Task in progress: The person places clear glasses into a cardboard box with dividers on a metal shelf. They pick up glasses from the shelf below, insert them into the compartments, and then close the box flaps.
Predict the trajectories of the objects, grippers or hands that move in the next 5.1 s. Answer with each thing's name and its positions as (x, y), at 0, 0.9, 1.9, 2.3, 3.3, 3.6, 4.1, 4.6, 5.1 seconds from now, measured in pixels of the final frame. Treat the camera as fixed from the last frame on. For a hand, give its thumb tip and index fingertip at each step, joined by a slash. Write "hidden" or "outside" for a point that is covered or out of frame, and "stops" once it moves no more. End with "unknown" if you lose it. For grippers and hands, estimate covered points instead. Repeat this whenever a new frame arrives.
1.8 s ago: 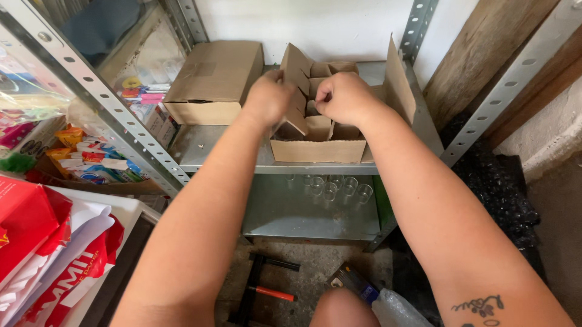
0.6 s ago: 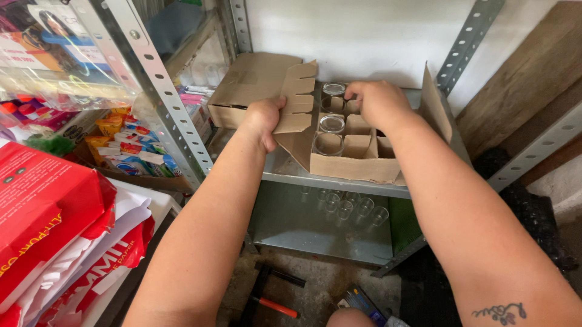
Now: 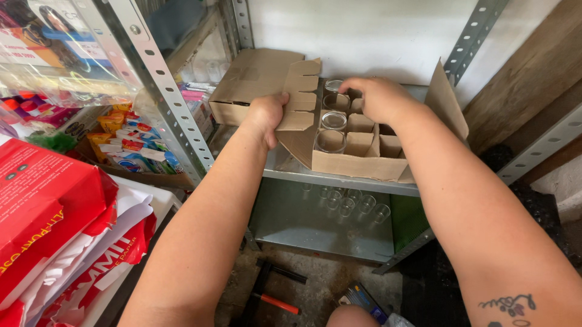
left hand: (288, 95)/(284, 108) (341, 113)/(323, 90) (348, 146)/(336, 93) (340, 143)/(336, 95) (346, 125)/(331, 108) (357, 126)/(347, 109) (323, 125)/(321, 109) (347, 125)/(337, 105) (343, 131)/(337, 110)
right hand: (370, 108)/(342, 97) (351, 107)/(345, 85) (358, 124)/(355, 118) (382, 100)/(358, 97) (336, 85)/(354, 92) (342, 94)/(350, 77) (335, 128)/(351, 131) (350, 129)/(349, 123) (338, 89)/(350, 81)

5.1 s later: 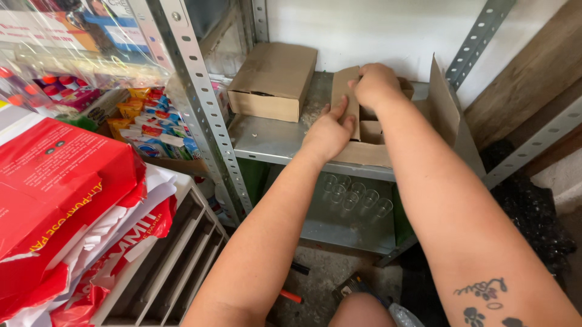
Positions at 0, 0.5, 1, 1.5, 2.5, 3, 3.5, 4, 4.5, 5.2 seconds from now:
left hand: (356, 118)/(349, 99) (356, 118)/(355, 106) (358, 99)/(359, 94) (402, 111)/(365, 90) (402, 97)/(380, 94) (398, 115)/(387, 106) (385, 112)/(380, 97) (406, 116)/(381, 102) (354, 92)/(347, 75) (364, 105)/(331, 86)
right hand: (351, 79)/(361, 73) (346, 83)/(342, 78) (377, 93)/(372, 91) (374, 153)/(371, 150) (426, 72)/(413, 88) (411, 82)/(415, 89) (396, 94)/(401, 85) (401, 85)/(402, 87) (403, 69)/(395, 63) (340, 83)/(367, 80)

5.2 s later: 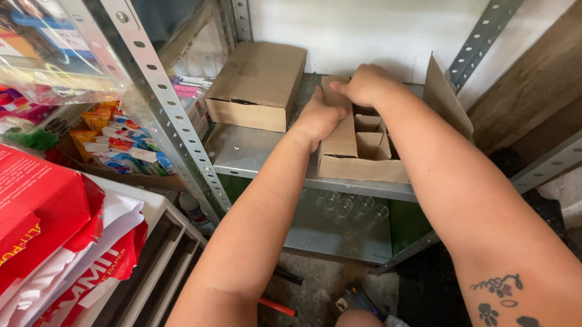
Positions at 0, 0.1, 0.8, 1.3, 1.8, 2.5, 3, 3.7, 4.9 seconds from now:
cardboard box with dividers: (367, 132) (368, 131) (370, 129) (368, 131) (369, 126) (377, 128) (378, 130) (377, 123) (378, 135)
left hand: (358, 115)/(322, 92) (359, 112)/(321, 91) (358, 113)/(325, 85) (354, 110)/(334, 82) (361, 135)/(346, 98) (359, 132)/(355, 139) (355, 197)/(357, 148) (350, 208)/(357, 151) (331, 214)/(333, 210)
right hand: (331, 91)/(361, 86) (334, 89)/(359, 92) (339, 81)/(346, 93) (330, 75)/(343, 87) (353, 84)/(351, 81) (382, 144)/(378, 142) (382, 187)/(375, 161) (380, 185)/(376, 160) (344, 230)/(348, 212)

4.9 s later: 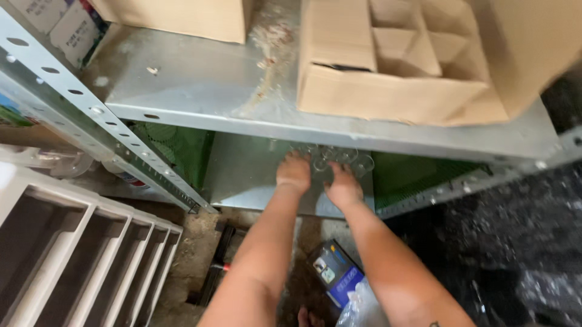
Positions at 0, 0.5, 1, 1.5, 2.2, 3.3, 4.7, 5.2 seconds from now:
small clear glass: (322, 164) (321, 178) (319, 193) (352, 219) outside (467, 52) hidden hidden
small clear glass: hidden hidden (300, 189) (321, 214) outside outside outside outside
left hand: (308, 167)/(309, 162) (305, 163)/(305, 168) (312, 196)/(304, 195) (335, 238)/(315, 235) outside outside outside outside
right hand: (322, 185)/(328, 164) (325, 168)/(325, 171) (305, 198)/(312, 197) (339, 231)/(344, 201) (436, 51)/outside (396, 61)/(415, 27) (388, 65)/(416, 35) (378, 74)/(412, 39)

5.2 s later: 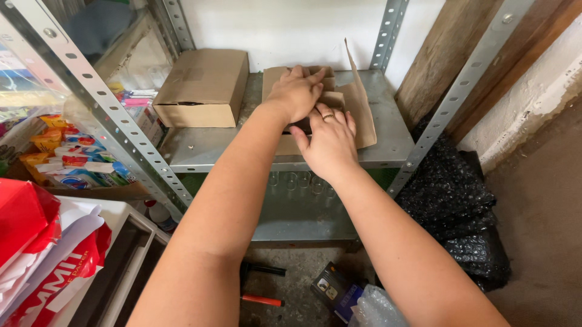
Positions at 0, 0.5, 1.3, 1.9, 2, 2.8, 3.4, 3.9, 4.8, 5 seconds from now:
small clear glass: (311, 85) (312, 80) (324, 77) (316, 87) (316, 88) (304, 103) hidden hidden (304, 105) (304, 105)
left hand: (329, 86)/(331, 74) (323, 80)/(316, 49) (296, 111)/(296, 102) (298, 96)/(300, 93) (299, 95)/(301, 93) (296, 92)/(304, 99) (316, 102)/(311, 90) (321, 109)/(310, 87) (294, 221)/(292, 204) (272, 214)/(267, 196)
right hand: (292, 133)/(309, 115) (300, 106)/(318, 63) (326, 73)/(338, 64) (310, 95)/(319, 71) (309, 96)/(317, 72) (302, 112)/(304, 103) (338, 90)/(347, 97) (345, 81)/(351, 99) (307, 219)/(305, 209) (325, 212)/(329, 199)

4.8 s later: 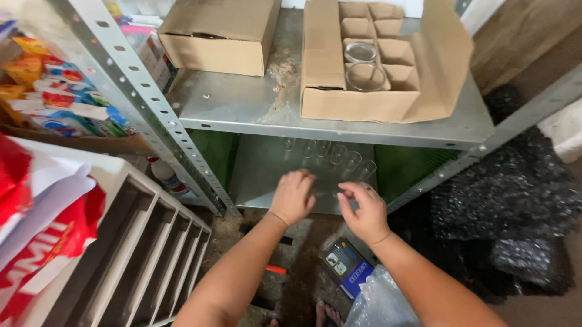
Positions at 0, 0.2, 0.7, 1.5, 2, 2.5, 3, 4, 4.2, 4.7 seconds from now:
small clear glass: (366, 171) (366, 171) (365, 172) (363, 175) (364, 215) (418, 42) (372, 10) (361, 28) stops
small clear glass: (288, 147) (288, 147) hidden hidden (312, 228) (308, 63) outside outside outside outside
left hand: (320, 196)/(320, 177) (290, 184)/(286, 162) (299, 154)/(294, 149) (294, 157)/(284, 157) (320, 236)/(309, 212) (328, 69)/(299, 45) outside outside outside outside
right hand: (338, 197)/(337, 186) (350, 188)/(357, 173) (346, 163)/(341, 152) (355, 182)/(367, 175) (360, 238)/(354, 204) (402, 76)/(434, 8) (355, 31)/outside (364, 30)/(364, 18) stops

